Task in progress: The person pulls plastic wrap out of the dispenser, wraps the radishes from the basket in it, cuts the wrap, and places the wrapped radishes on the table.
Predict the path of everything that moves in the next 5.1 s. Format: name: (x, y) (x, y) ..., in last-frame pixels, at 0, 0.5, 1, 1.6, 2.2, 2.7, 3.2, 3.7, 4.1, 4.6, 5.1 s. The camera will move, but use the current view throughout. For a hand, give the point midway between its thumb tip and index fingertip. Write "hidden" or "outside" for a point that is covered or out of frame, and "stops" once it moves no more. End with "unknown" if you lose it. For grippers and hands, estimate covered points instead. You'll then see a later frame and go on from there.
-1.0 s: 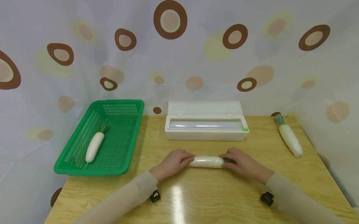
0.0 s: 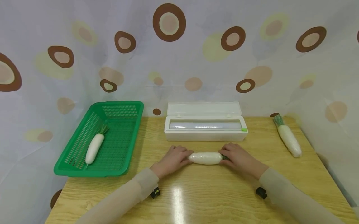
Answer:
white radish in plastic wrap: (207, 158) (207, 166) (208, 165) (207, 163) (208, 171) (208, 163) stops
left hand: (197, 155) (196, 162) (195, 161) (195, 159) (195, 165) (195, 159) (194, 162) (189, 163) (186, 162) (194, 160) (189, 155)
right hand: (221, 156) (222, 162) (224, 161) (223, 161) (222, 168) (222, 161) (221, 165) stops

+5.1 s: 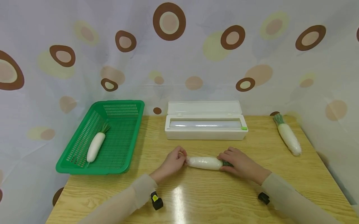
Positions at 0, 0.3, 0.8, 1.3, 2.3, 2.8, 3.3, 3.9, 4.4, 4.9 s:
left hand: (190, 153) (194, 157) (199, 157) (201, 156) (201, 160) stops
right hand: (220, 162) (220, 162) (221, 162) (220, 162) (221, 161) (236, 161) (239, 160) stops

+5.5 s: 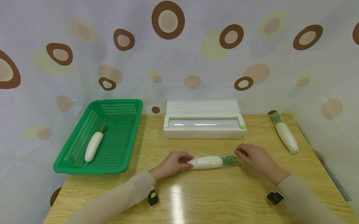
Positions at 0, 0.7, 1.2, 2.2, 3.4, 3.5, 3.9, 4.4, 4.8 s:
white radish in plastic wrap: (209, 162) (206, 167) (222, 170) (236, 166) (269, 126) (267, 126) (266, 127) stops
left hand: (198, 160) (201, 168) (197, 157) (189, 149) (183, 149) stops
right hand: (236, 152) (213, 161) (225, 162) (239, 168) (267, 133) stops

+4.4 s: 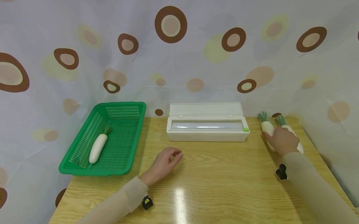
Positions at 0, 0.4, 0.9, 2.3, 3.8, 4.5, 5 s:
white radish in plastic wrap: (269, 131) (268, 132) (267, 132) (266, 120) stops
left hand: (186, 152) (186, 153) (186, 152) (181, 128) stops
right hand: (269, 136) (270, 134) (271, 128) (240, 130) (240, 127) stops

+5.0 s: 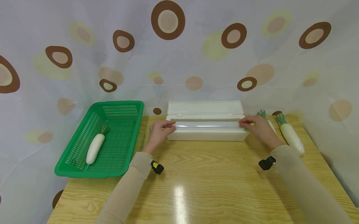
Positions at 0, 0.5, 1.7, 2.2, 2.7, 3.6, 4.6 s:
clear plastic wrap sheet: (208, 125) (208, 124) (208, 122) (208, 121) (208, 120) (207, 117) (207, 112)
left hand: (180, 125) (181, 122) (178, 116) (178, 117) (178, 116) (175, 111) (170, 101)
right hand: (241, 123) (243, 121) (245, 115) (244, 115) (243, 115) (245, 110) (250, 99)

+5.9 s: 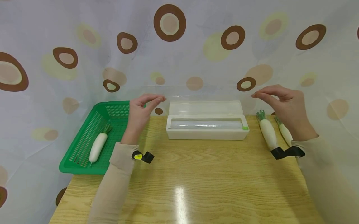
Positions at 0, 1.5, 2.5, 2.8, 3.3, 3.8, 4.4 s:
clear plastic wrap sheet: (208, 110) (209, 152) (207, 160) stops
left hand: (167, 98) (169, 171) (176, 188) (176, 188) (177, 186) (176, 191) (176, 190)
right hand: (258, 95) (262, 175) (245, 192) (244, 192) (242, 182) stops

